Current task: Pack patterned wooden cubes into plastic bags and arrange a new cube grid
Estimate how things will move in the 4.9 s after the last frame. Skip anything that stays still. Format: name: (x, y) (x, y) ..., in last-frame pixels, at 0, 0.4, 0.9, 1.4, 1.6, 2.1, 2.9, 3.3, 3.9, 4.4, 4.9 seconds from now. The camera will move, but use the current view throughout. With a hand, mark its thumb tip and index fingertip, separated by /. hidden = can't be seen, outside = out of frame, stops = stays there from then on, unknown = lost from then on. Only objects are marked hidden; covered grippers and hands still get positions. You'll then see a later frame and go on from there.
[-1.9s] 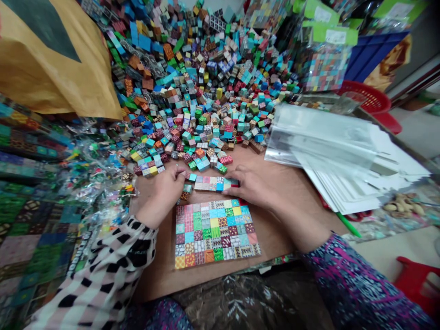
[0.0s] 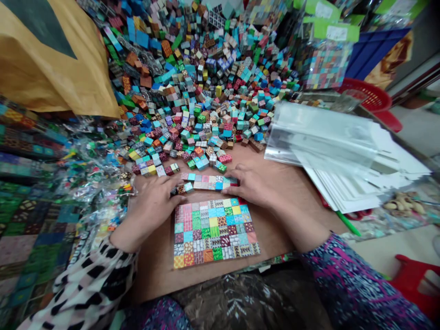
single grey patterned cube: hidden hidden hidden hidden hidden (181, 185) (173, 190) (168, 193) stops
small clump of maroon and white cubes: (173, 169) (173, 169) (173, 169) (173, 169) (173, 169) (173, 169) (173, 169) (173, 169) (171, 171) (160, 177) (162, 178)
left hand: (181, 194)/(184, 180) (178, 188)/(184, 177) (180, 187)/(182, 175) (186, 187)/(190, 174) (189, 189)/(191, 177) (181, 194)/(185, 177) (172, 192)/(171, 192) (162, 181)/(162, 175) (168, 177)/(172, 168) (162, 184)/(167, 175) (164, 185)/(166, 177)
right hand: (224, 190)/(221, 180) (224, 190)/(222, 179) (224, 191)/(222, 179) (225, 190)/(222, 180) (227, 189)/(223, 176) (234, 180)/(229, 175) (188, 204)/(186, 185) (188, 203)/(186, 185) (186, 192)/(189, 191) (172, 171)/(169, 173) (170, 180)/(165, 176)

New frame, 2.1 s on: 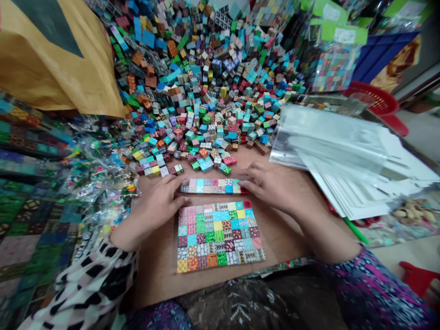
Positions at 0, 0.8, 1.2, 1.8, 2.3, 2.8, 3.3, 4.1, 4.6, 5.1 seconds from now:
long strip of patterned cubes: (214, 186) (217, 186) (216, 185) (216, 185) (216, 185) (216, 185) (216, 185) (216, 187) (217, 187) (226, 186)
single grey patterned cube: (185, 186) (177, 192) (171, 194) (171, 194) (171, 194) (171, 194) (171, 194) hidden hidden hidden
small clump of maroon and white cubes: (176, 171) (176, 171) (176, 171) (175, 172) (165, 178) (166, 179) (168, 178) (171, 183) (173, 184) (199, 189)
left hand: (185, 195)/(188, 178) (176, 194)/(175, 193) (166, 182)/(166, 176) (172, 178)/(175, 169) (165, 185)/(171, 176) (167, 186)/(169, 177) (172, 180)/(169, 174) (174, 187)/(175, 176) (175, 190)/(178, 180) (194, 193)/(199, 193)
right hand: (239, 182)/(234, 178) (192, 206)/(189, 186) (192, 205)/(189, 186) (191, 194)/(193, 193) (176, 172)/(173, 174) (174, 181)/(169, 177) (192, 170)/(182, 170) (233, 192)/(231, 179) (233, 190)/(233, 181) (246, 187)/(246, 179)

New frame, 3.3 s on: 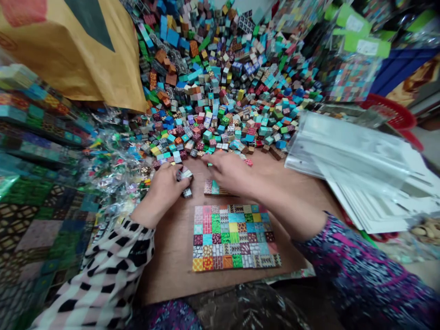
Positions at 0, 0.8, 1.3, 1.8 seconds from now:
long strip of patterned cubes: (219, 189) (232, 188) (232, 188) (242, 187)
small clump of maroon and white cubes: (184, 174) (191, 179) (192, 181) (216, 188)
left hand: (187, 177)/(184, 171) (193, 184)/(193, 173) (193, 186)/(195, 177) (211, 192)/(214, 192)
right hand: (212, 168)/(200, 168) (249, 194)/(246, 181) (248, 192)/(248, 183) (262, 190)/(261, 182)

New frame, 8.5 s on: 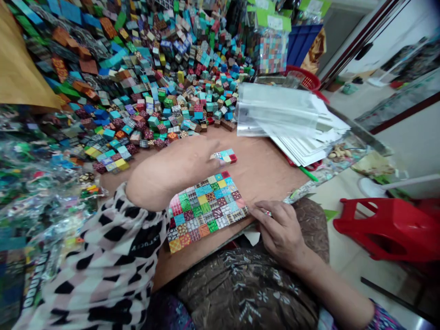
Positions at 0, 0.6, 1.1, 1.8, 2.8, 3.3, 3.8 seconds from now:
right hand: (264, 220)/(249, 210) (267, 224)/(249, 211) (260, 227)/(243, 215) (249, 231)/(234, 223) (239, 235)/(225, 227) (230, 240)/(216, 232) (222, 246)/(206, 234)

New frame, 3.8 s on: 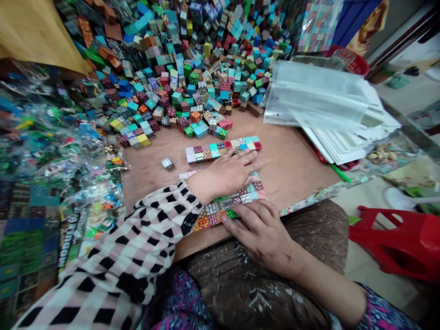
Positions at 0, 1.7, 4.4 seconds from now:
right hand: (240, 232)/(223, 218) (259, 205)/(250, 188) (264, 133)/(257, 131)

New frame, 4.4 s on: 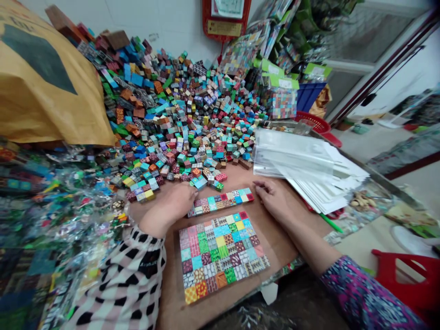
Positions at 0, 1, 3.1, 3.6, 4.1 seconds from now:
short brown stick of cubes: (245, 164) (239, 168) (267, 213) (264, 212) (264, 225)
right hand: (258, 186)/(252, 182) (242, 169)/(239, 166) (268, 219)/(265, 208) (262, 218)/(258, 205) (269, 223)/(262, 215)

